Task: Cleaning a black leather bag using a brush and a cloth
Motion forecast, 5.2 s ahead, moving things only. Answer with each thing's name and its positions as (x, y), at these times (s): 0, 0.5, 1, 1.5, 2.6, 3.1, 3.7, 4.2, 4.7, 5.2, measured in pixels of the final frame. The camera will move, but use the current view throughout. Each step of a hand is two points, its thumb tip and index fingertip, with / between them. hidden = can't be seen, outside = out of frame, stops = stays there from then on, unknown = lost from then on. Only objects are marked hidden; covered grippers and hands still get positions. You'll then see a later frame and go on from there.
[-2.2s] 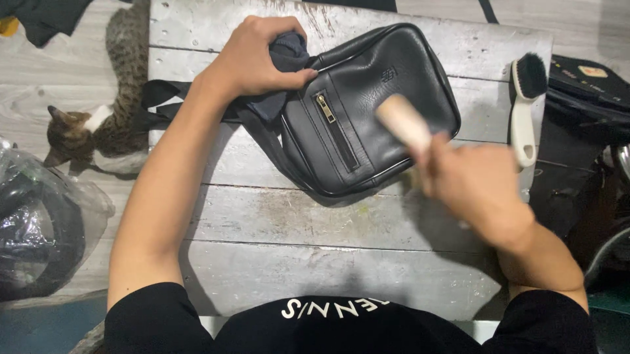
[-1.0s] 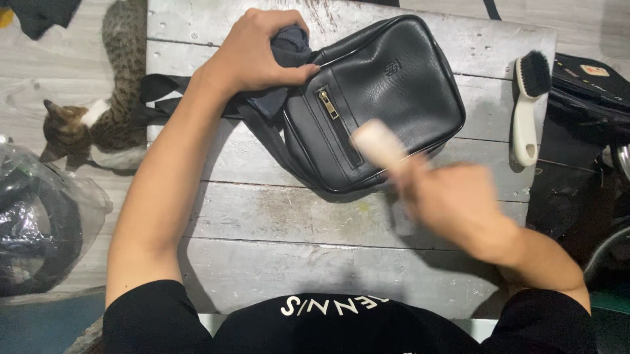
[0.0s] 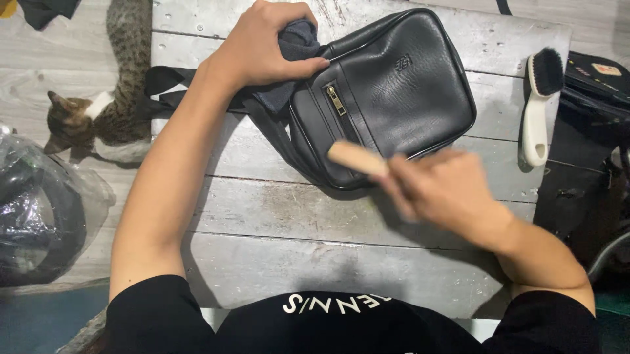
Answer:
black leather bag: (380, 98) (380, 99) (390, 103) (398, 120) stops
wooden brush: (374, 165) (404, 131) (409, 121) (369, 144) (385, 108) (355, 152) (381, 125) (406, 97) (383, 148) (383, 105)
dark blue-gray cloth: (293, 54) (293, 53) (305, 69) (317, 78) stops
left hand: (324, 64)/(306, 41) (324, 63)/(305, 41) (330, 79)/(325, 55) (339, 87)/(339, 62) stops
right hand: (384, 173)/(410, 178) (402, 139)/(434, 154) (406, 130)/(437, 148) (371, 153)/(398, 161) (383, 118)/(408, 132) (355, 162)/(385, 167) (381, 138)/(408, 147) (406, 109)/(429, 119) (386, 161)/(420, 164) (385, 116)/(403, 117)

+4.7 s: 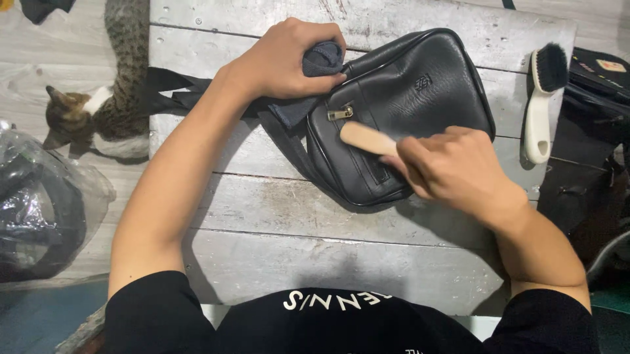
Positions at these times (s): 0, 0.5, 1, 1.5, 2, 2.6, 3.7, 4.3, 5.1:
black leather bag: (399, 117) (398, 118) (399, 117) (397, 118) (397, 117) (400, 116) (399, 118) (401, 117) (386, 75)
wooden brush: (384, 146) (384, 102) (414, 93) (384, 120) (393, 131) (399, 179) (365, 131) (372, 157) (409, 129)
dark blue-gray cloth: (316, 71) (315, 71) (316, 70) (317, 71) (317, 71) (319, 70) (318, 74) (319, 75) (291, 43)
left hand: (339, 80)/(338, 58) (338, 81)/(338, 57) (339, 79)/(338, 58) (341, 79)/(338, 59) (339, 80)/(340, 60) (342, 79)/(341, 60) (339, 87)/(339, 62) (341, 89)/(341, 59) (318, 52)/(306, 22)
right hand: (387, 159)/(421, 162) (385, 114)/(404, 115) (416, 105)/(436, 117) (389, 129)/(406, 127) (398, 146)/(423, 145) (407, 191)/(430, 182) (368, 138)/(397, 143) (381, 169)/(410, 167) (417, 143)/(443, 152)

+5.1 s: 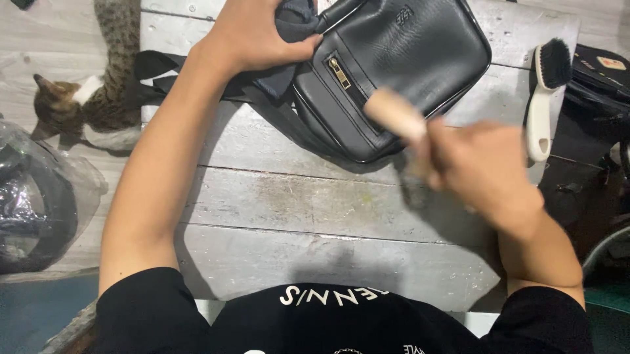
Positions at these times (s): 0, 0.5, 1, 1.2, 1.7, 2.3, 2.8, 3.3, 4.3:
black leather bag: (388, 67) (389, 68) (390, 69) (391, 70) (397, 106) (400, 109) stops
wooden brush: (409, 124) (391, 156) (390, 154) (483, 61) (472, 52) (389, 109) (442, 75) (446, 76) (348, 136)
dark blue-gray cloth: (290, 31) (292, 32) (293, 32) (294, 32) (313, 60) (320, 65) stops
right hand: (417, 138)/(444, 148) (417, 175)/(433, 160) (405, 160)/(437, 162) (467, 80)/(495, 100) (458, 73)/(484, 98) (396, 116)/(424, 135) (432, 87)/(459, 114) (434, 87)/(463, 115) (354, 141)/(388, 152)

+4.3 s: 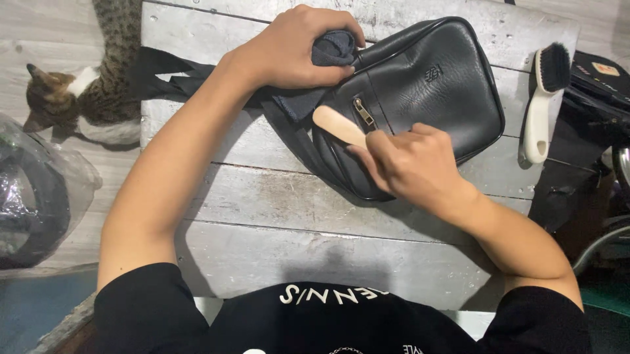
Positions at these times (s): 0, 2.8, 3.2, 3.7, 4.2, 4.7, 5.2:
black leather bag: (407, 108) (400, 83) (398, 84) (402, 100) stops
wooden brush: (352, 136) (396, 141) (391, 116) (405, 102) (433, 68) (442, 64) (405, 94)
dark blue-gray cloth: (326, 60) (310, 41) (310, 41) (320, 58) stops
left hand: (346, 71)/(360, 48) (333, 54)/(345, 26) (331, 53)/(346, 26) (343, 72)/(357, 44) stops
right hand: (358, 140)/(392, 152) (407, 148)/(439, 147) (397, 122)/(431, 137) (413, 107)/(445, 124) (424, 81)/(453, 102) (436, 82)/(462, 105) (413, 100)/(443, 117)

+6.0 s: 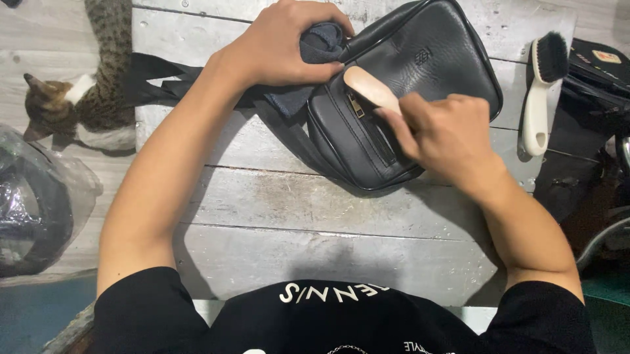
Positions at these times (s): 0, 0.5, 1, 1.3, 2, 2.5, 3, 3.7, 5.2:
wooden brush: (384, 97) (402, 79) (360, 114) (356, 119) (407, 139) (418, 149) (423, 165) (388, 154) (376, 102)
right hand: (385, 106)/(417, 122) (396, 94)/(427, 112) (367, 115)/(400, 134) (361, 125)/(395, 136) (404, 146)/(439, 155) (416, 157)/(453, 164) (422, 175)/(457, 183) (392, 173)/(423, 175) (379, 113)/(410, 122)

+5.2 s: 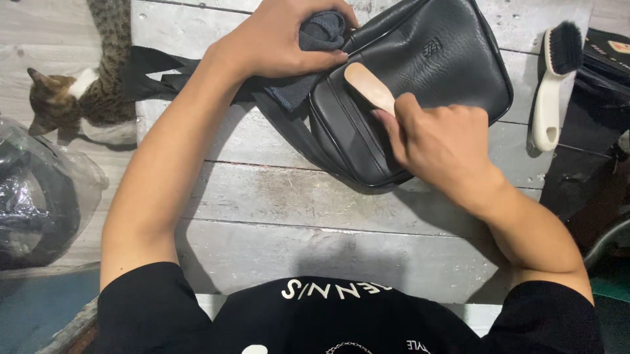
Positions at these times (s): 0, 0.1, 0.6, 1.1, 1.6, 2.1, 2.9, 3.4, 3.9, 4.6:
wooden brush: (380, 96) (383, 87) (357, 106) (380, 80) (355, 124) (375, 154) (382, 161) (372, 137) (389, 164) (418, 148)
right hand: (384, 107)/(416, 117) (382, 102)/(415, 113) (359, 115)/(395, 130) (376, 98)/(408, 120) (356, 139)/(391, 145) (374, 164)/(410, 166) (376, 178)/(411, 185) (374, 151)/(406, 162) (393, 183)/(424, 185) (419, 161)/(452, 162)

